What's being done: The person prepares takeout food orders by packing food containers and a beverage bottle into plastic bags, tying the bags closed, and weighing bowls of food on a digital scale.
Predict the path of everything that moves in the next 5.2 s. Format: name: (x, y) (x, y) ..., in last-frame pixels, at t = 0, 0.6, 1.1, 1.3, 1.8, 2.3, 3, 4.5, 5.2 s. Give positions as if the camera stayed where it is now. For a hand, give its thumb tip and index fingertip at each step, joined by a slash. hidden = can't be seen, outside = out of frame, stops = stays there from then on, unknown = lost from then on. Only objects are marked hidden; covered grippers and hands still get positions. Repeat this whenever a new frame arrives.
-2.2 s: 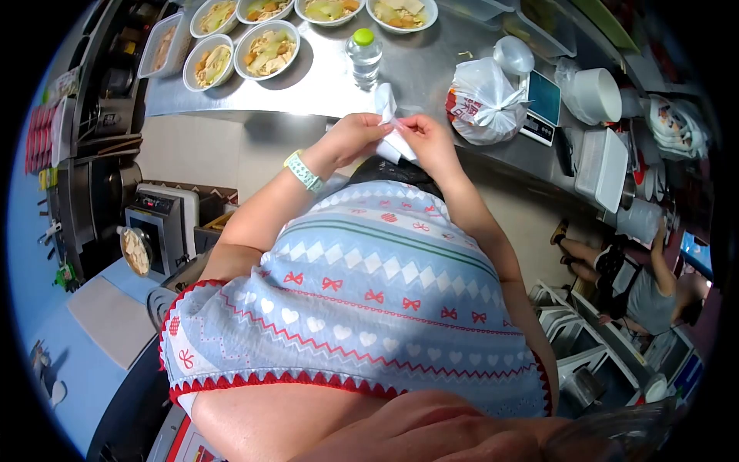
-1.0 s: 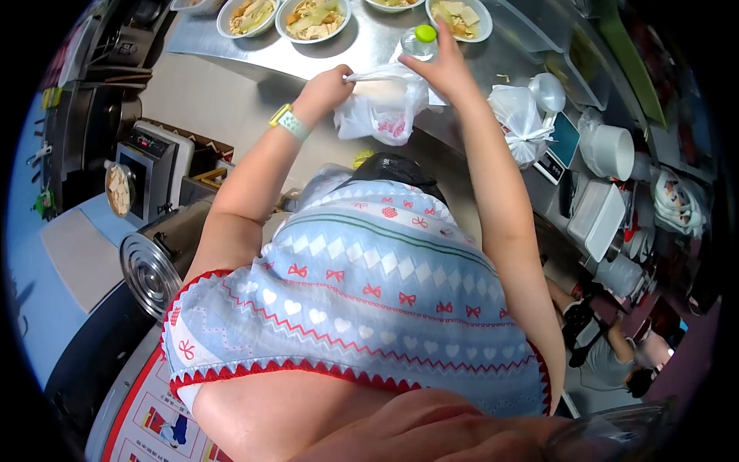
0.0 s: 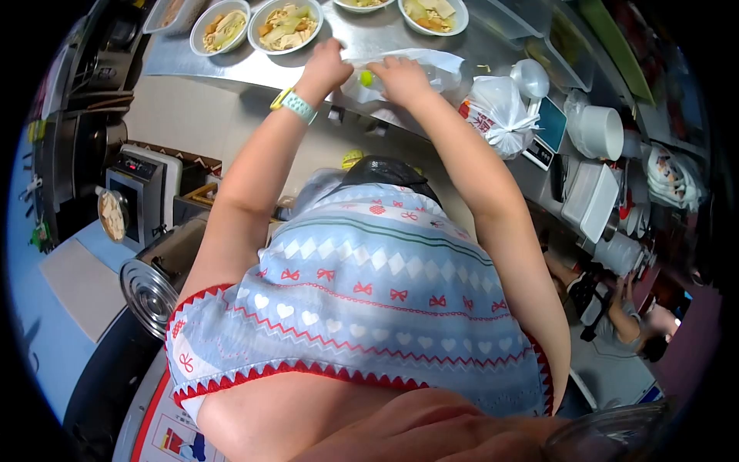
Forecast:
thin white plastic bag: (410, 79) (406, 71) (426, 84) (402, 84) (393, 75) (437, 93) (445, 99) (459, 90) (466, 139)
clear bottle with green cap: (398, 79) (390, 70) (417, 83) (397, 83) (384, 76) (426, 99) hidden hidden (456, 145)
tied white takeout bag with red print: (499, 115) (499, 115) (499, 115) (499, 115) (472, 101) (490, 102) (486, 109) (490, 125) (511, 109)
left hand: (346, 64)/(340, 57) (335, 48)/(336, 41) (401, 78)/(401, 58) (456, 103)/(465, 91) (467, 69)/(463, 64) (500, 99)/(501, 88) (390, 123)/(377, 120) (422, 71)/(413, 72) (496, 91)/(486, 65)
right hand: (386, 91)/(374, 67) (468, 70)/(473, 67) (464, 97)/(464, 88) (474, 119)/(479, 107) (497, 96)/(492, 93) (504, 98)/(499, 89) (508, 101)/(506, 105) (516, 97)/(507, 84) (482, 100)/(476, 80)

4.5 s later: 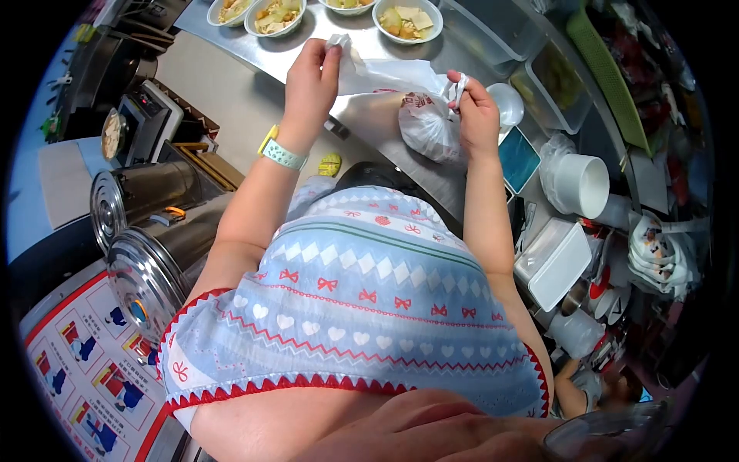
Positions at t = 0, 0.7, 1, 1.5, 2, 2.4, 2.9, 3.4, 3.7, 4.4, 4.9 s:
thin white plastic bag: (387, 76) (389, 129) (387, 114) (370, 124) (386, 125) (377, 135) (378, 119) (398, 131) (404, 127) (413, 117) (408, 127)
clear bottle with green cap: hidden (380, 136) hidden hidden hidden hidden (376, 131) (399, 134) (407, 130) (420, 119) (419, 130)
tied white takeout bag with red print: (431, 122) (457, 107) stops
left hand: (342, 53)/(337, 56) (427, 78)/(423, 53) (408, 83)/(423, 63) (406, 102)/(419, 97) (399, 103)/(400, 95) (404, 101)/(391, 103) (385, 89)/(380, 94) (425, 108)/(415, 100) (432, 96)/(417, 91) (423, 63)/(434, 66) (429, 106)/(443, 97)
right hand: (461, 91)/(451, 75) (415, 89)/(411, 68) (416, 87)/(407, 71) (415, 92)/(404, 94) (408, 89)/(408, 91) (412, 103)/(408, 106) (424, 120)/(418, 125) (431, 113)/(435, 105) (439, 112)/(436, 109) (465, 107)/(459, 97) (436, 104)/(430, 100)

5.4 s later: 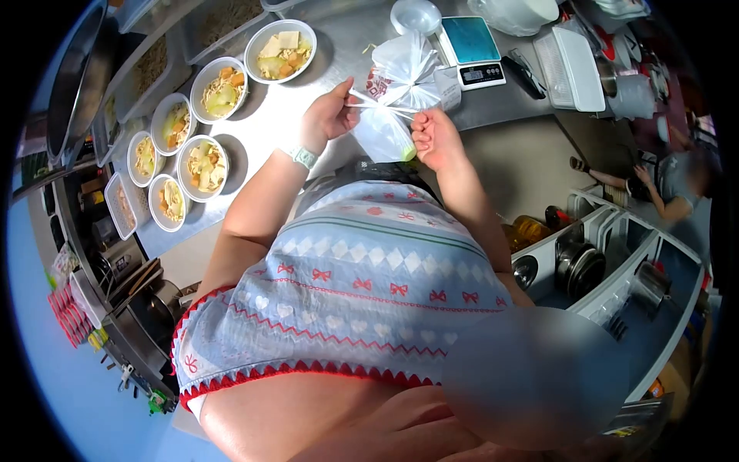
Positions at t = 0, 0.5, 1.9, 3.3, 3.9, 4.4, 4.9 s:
thin white plastic bag: (382, 131) (403, 113) stops
left hand: (351, 79)/(349, 95) (398, 88)/(391, 74) (569, 96)/(567, 89) (681, 122)/(681, 119) (542, 103)/(514, 110) stops
right hand: (423, 114)/(422, 121) (438, 126)/(427, 120) unknown

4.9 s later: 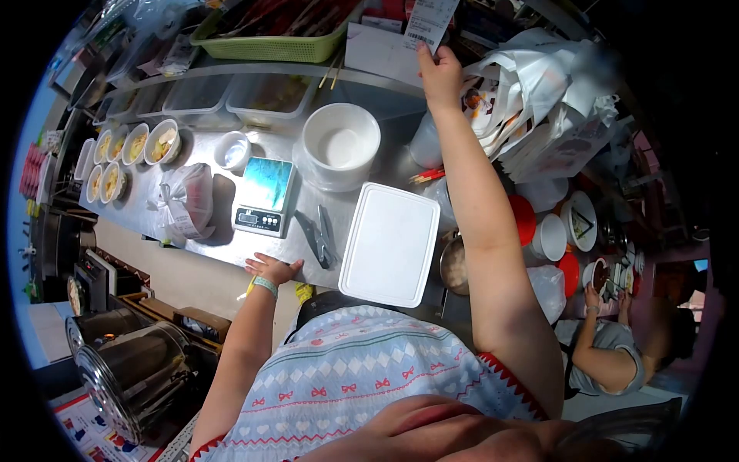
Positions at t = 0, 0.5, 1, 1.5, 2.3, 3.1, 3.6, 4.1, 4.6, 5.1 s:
white bowl of noodles and tofu slices: (163, 143) (163, 143) (163, 143) (163, 143) (172, 144) (64, 183) (63, 190) (63, 176) (60, 158) (59, 154)
handful of cabbage leaves: hidden hidden hidden hidden hidden hidden hidden hidden (85, 118) (60, 154)
left hand: (303, 262)/(254, 257) (301, 264)/(253, 259) (304, 269)/(266, 259) (241, 295)/(247, 290) (112, 226)/(117, 224) (54, 194)/(62, 188) (53, 199)/(61, 196) (54, 184)/(64, 181) (58, 164)/(64, 159) (57, 155)/(66, 149)
right hand: (420, 46)/(419, 51) (418, 48)/(418, 53) (423, 56)/(426, 61) (296, 230)/(291, 236) (185, 150)/(188, 149) (93, 118)/(98, 111) (115, 101)/(117, 90) (111, 109)/(115, 103) (84, 115)/(86, 115) (59, 159)/(60, 154)

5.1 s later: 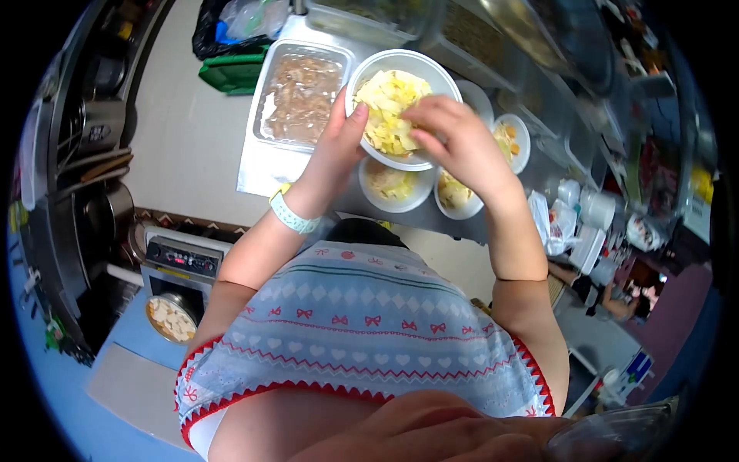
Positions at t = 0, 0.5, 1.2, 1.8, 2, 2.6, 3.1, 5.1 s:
white bowl of noodles and tofu slices: (403, 110) (527, 219) (588, 260) (596, 233) (595, 238) (590, 239) (591, 239) hidden
handful of cabbage leaves: (395, 106) (522, 218) (586, 259) (593, 234) (593, 240) (591, 240) (592, 241) hidden
left hand: (354, 98)/(364, 81) (503, 198)/(504, 180) (586, 243)/(582, 233) (595, 230)/(592, 222) (595, 237)/(593, 229) (592, 249)/(587, 236) (594, 250)/(589, 237) unknown
right hand: (417, 132)/(407, 111) (519, 231)/(522, 220) (584, 268)/(586, 263) (610, 250)/(610, 245) (607, 253)/(611, 247) (606, 241)/(612, 233) (601, 243)/(602, 239) unknown

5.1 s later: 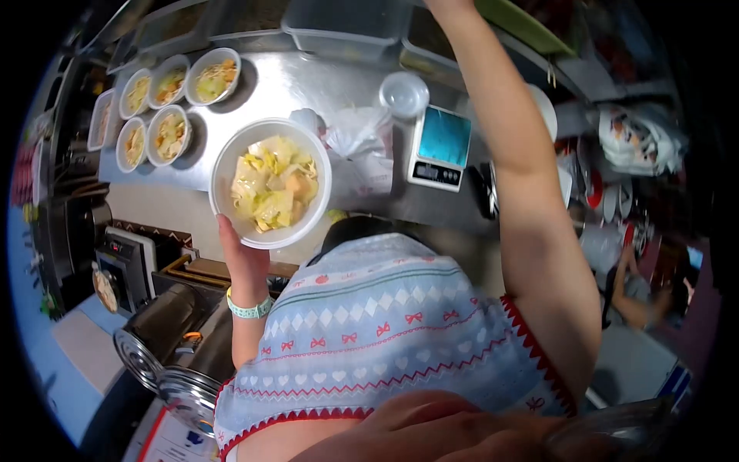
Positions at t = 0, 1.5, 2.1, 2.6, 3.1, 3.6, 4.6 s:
white bowl of noodles and tofu slices: hidden (593, 235) (592, 233) (597, 234) (596, 235) (528, 210) (501, 165)
handful of cabbage leaves: hidden (592, 236) (591, 234) (595, 236) (593, 239) (526, 213) (498, 168)
pale pink meat pieces: hidden (585, 223) (592, 218) (611, 228) (608, 243) (532, 210) (507, 164)

